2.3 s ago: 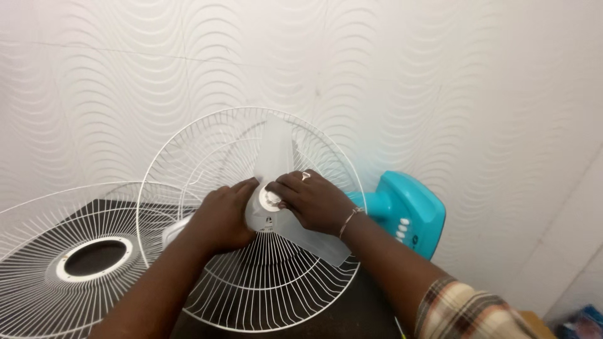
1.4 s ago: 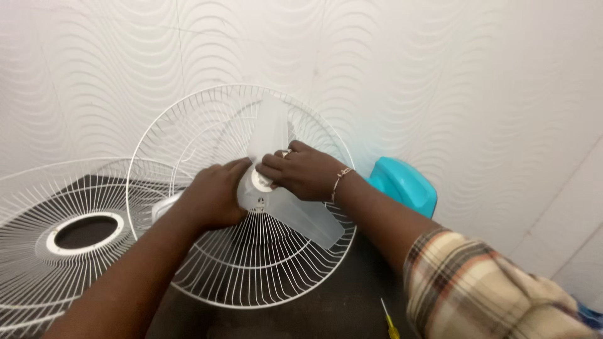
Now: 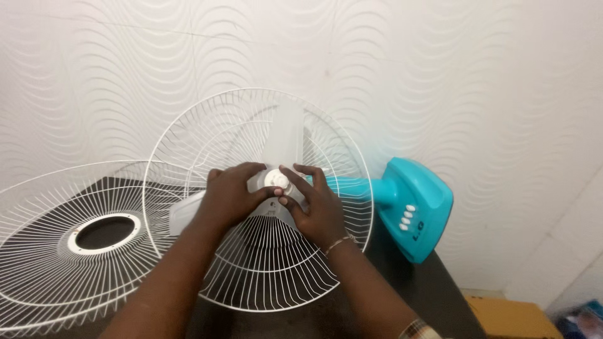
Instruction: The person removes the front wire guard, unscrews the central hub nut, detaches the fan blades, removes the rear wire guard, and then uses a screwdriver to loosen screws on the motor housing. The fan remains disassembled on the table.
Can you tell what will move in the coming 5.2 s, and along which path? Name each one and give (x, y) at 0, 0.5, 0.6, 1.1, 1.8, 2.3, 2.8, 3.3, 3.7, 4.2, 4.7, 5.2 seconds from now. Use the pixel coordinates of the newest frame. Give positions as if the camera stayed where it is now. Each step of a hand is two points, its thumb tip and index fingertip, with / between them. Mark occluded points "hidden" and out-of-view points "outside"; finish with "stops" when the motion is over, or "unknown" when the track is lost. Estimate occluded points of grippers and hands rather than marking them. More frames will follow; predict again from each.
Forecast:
left hand: (280, 191)/(264, 171) (282, 197)/(263, 170) (281, 194)/(265, 167) (271, 178)/(262, 166) (278, 194)/(262, 164) (276, 192)/(260, 164) (275, 188)/(261, 164) (271, 181)/(261, 164) (269, 177)/(260, 164) (274, 183)/(261, 165) (275, 188)/(262, 165) (268, 170)/(263, 164)
right hand: (278, 199)/(284, 169) (277, 202)/(292, 173) (275, 202)/(291, 174) (277, 203)/(296, 174) (276, 204)/(297, 164) (278, 204)/(298, 179) (279, 204)/(298, 174) (280, 205)/(303, 177) (282, 205)/(303, 177) (284, 202)/(299, 176) (290, 202)/(306, 183) (290, 204)/(311, 188)

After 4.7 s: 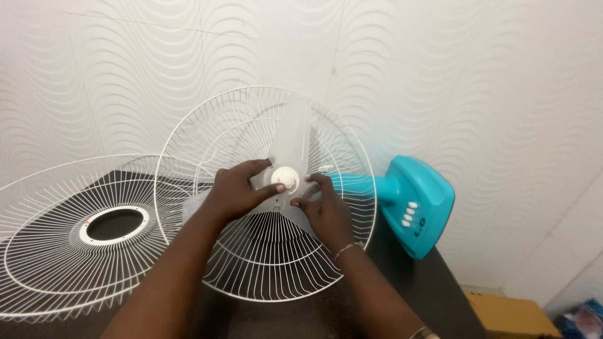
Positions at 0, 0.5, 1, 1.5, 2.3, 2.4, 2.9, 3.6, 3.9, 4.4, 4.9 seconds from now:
round white hub cap nut: (285, 180) (286, 179) (275, 271) (296, 270) (149, 244) (133, 251) (139, 252) (146, 254) stops
translucent three-blade fan propeller: (285, 186) (286, 185) (289, 174) (291, 174) stops
left hand: (281, 185)/(269, 162) (275, 167)/(270, 162) (287, 185)/(268, 151) (299, 267)/(298, 251) (163, 248)/(156, 237) (145, 251)/(136, 248) (151, 256)/(139, 273) (230, 195)/(231, 184) (284, 174)/(265, 152) (291, 172)/(269, 164) (293, 176)/(272, 170)
right hand: (296, 199)/(312, 180) (296, 200)/(317, 185) (302, 198)/(320, 180) (315, 218)/(325, 198) (311, 246)/(315, 245) (306, 250)/(310, 254) (296, 261)/(306, 276) (300, 268)/(307, 279) (298, 268)/(305, 278) (299, 268)/(306, 281) (298, 270)/(306, 283)

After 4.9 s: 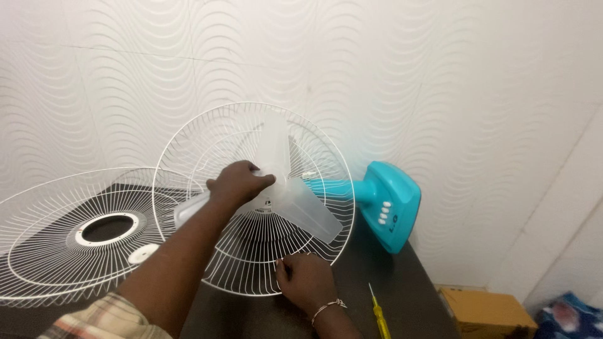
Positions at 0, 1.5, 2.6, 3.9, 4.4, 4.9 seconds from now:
translucent three-blade fan propeller: (272, 183) (275, 182) (273, 178) (275, 175) (240, 138) (84, 138)
left hand: (273, 181)/(256, 178) (277, 182)/(257, 182) (274, 179)/(258, 182) (262, 162)/(261, 177) (215, 134)/(225, 143) (48, 146)/(67, 152)
right hand: (278, 263)/(286, 275) (279, 262)/(286, 275) (280, 266)/(285, 239) (285, 266)/(285, 256) (287, 264)/(286, 258) (284, 265)/(283, 261)

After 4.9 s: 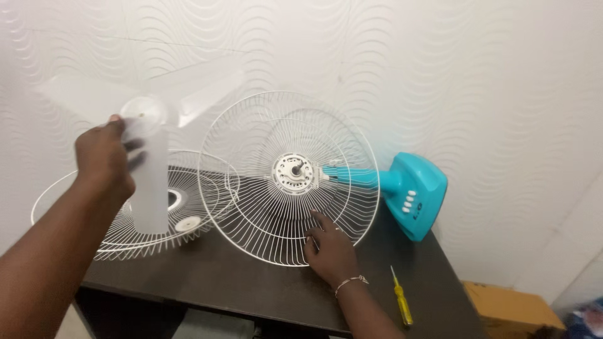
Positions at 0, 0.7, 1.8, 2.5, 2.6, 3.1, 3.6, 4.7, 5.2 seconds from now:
translucent three-blade fan propeller: (144, 116) (154, 188) (157, 193) stops
left hand: (118, 121)/(130, 128) (143, 188)/(148, 191) (216, 164)/(213, 154) (283, 187)/(281, 168) (282, 185)/(280, 169) (281, 180)/(279, 176) (279, 179)/(279, 176) (278, 182)/(286, 164) (278, 177)/(302, 166)
right hand: (311, 242)/(310, 239) (311, 243)/(310, 239) (312, 243)/(310, 239) (303, 188)/(312, 163) (299, 182)/(305, 151) (304, 182)/(297, 158) (301, 185)/(297, 160) (301, 186)/(299, 161) (297, 183)/(305, 159)

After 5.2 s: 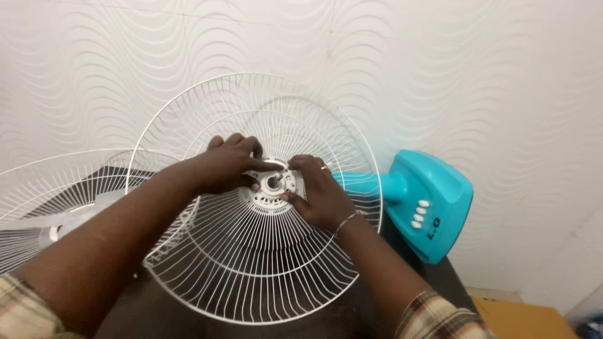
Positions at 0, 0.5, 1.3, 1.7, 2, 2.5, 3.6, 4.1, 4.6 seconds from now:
left hand: (254, 191)/(285, 174) (260, 193)/(284, 172) (261, 197)/(283, 167) (270, 198)/(275, 164) (272, 200)/(268, 172) (278, 200)/(266, 177) (270, 177)/(267, 180) (272, 193)/(282, 161) (263, 189)/(274, 168)
right hand: (280, 199)/(290, 166) (287, 200)/(292, 167) (290, 199)/(291, 173) (294, 194)/(292, 169) (293, 187)/(291, 169) (287, 191)/(293, 170) (287, 200)/(285, 169) (290, 198)/(283, 169) (291, 194)/(288, 173)

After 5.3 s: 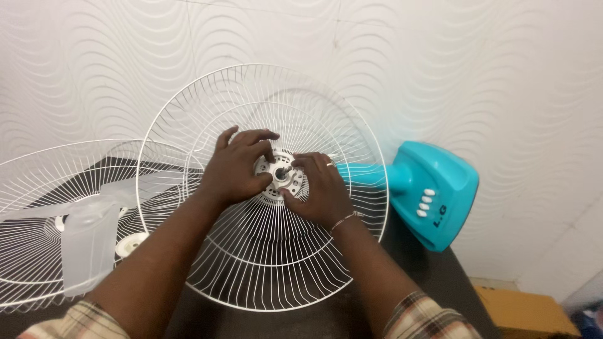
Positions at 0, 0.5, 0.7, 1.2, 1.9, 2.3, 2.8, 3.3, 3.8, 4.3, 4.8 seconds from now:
left hand: (269, 176)/(266, 163) (266, 171)/(264, 167) (264, 168)/(263, 171) (260, 164)/(271, 165) (257, 166)/(269, 163) (259, 166)/(268, 164) (265, 165)/(266, 172) (258, 165)/(271, 159) (263, 159)/(272, 157) (268, 165)/(272, 159) (261, 168)/(268, 164)
right hand: (284, 192)/(295, 165) (281, 193)/(296, 165) (287, 191)/(294, 163) (295, 183)/(291, 166) (267, 193)/(293, 159) (270, 191)/(293, 160) (289, 187)/(294, 170) (288, 181)/(295, 167) (281, 194)/(295, 163) (292, 183)/(296, 162) (288, 183)/(297, 163)

